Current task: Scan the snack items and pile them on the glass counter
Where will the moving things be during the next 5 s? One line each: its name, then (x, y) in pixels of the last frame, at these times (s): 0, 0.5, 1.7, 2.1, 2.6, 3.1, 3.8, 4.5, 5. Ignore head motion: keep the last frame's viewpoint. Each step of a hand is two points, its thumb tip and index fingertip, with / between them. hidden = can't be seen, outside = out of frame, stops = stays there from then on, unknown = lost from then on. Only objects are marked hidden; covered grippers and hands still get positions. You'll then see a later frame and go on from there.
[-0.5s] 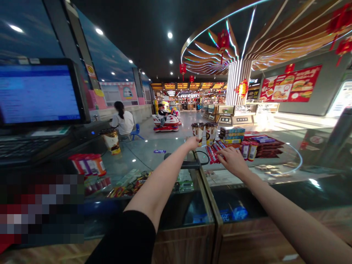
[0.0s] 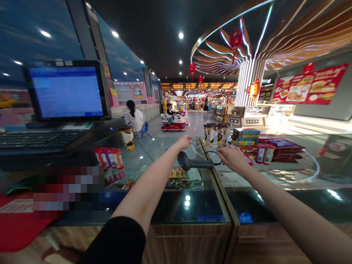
small purple snack bar: (172, 148) (172, 148) (174, 154) (182, 149) (184, 146) (182, 148) (171, 148) (168, 149) (168, 150)
left hand: (192, 144)/(193, 140) (168, 149)/(172, 145) (171, 156)/(172, 154) (179, 150)/(181, 151) (180, 147)/(183, 146) (176, 149)/(178, 146) (167, 151)/(168, 149) (164, 152)/(166, 149) (164, 152)/(166, 149)
right hand: (219, 154)/(217, 152) (200, 152)/(199, 151) (182, 156)/(177, 154) (188, 150)/(185, 150) (192, 148)/(189, 147) (192, 153)/(191, 150) (197, 172)/(192, 162) (197, 168)/(192, 157) (196, 167)/(192, 156)

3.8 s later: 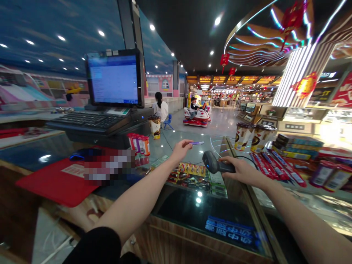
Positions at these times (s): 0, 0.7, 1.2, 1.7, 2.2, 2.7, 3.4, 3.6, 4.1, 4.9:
small purple snack bar: (196, 143) (193, 143) (193, 144) (193, 143) (193, 143) (193, 143) (194, 143) (197, 142) (205, 143) (203, 144)
right hand: (223, 174)/(219, 162) (224, 170)/(220, 157) (223, 169)/(220, 156) (222, 171)/(218, 159) (222, 172)/(218, 160) (221, 173)/(217, 160) (221, 171)/(217, 161) (224, 156)/(219, 150) (214, 147)/(211, 140) (208, 148)/(210, 144)

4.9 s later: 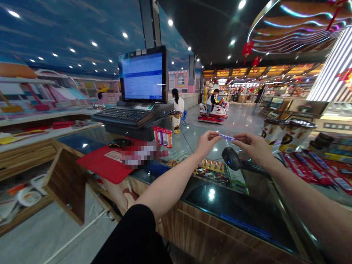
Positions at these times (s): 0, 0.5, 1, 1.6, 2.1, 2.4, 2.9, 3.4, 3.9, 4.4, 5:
small purple snack bar: (227, 137) (245, 138) (289, 143) (325, 155) (328, 157) (345, 152) outside outside outside outside outside
left hand: (221, 137)/(219, 135) (233, 139)/(238, 135) (270, 143)/(279, 142) (298, 152)/(311, 148) (308, 155)/(319, 151) (317, 146)/(333, 142) unknown
right hand: (232, 141)/(233, 138) (252, 142)/(254, 142) (294, 149)/(296, 148) (331, 164)/(329, 159) (332, 168)/(331, 164) outside outside outside outside outside outside/(338, 140)

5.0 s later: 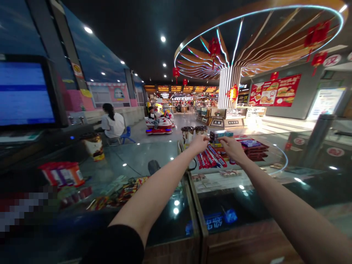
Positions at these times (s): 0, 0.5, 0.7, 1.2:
left hand: (207, 142)/(210, 140) (179, 145)/(182, 143) (166, 147)/(170, 146) (140, 154)/(145, 154)
right hand: (221, 140)/(217, 140) (195, 146)/(193, 146) (185, 150)/(183, 149) (171, 157)/(169, 157)

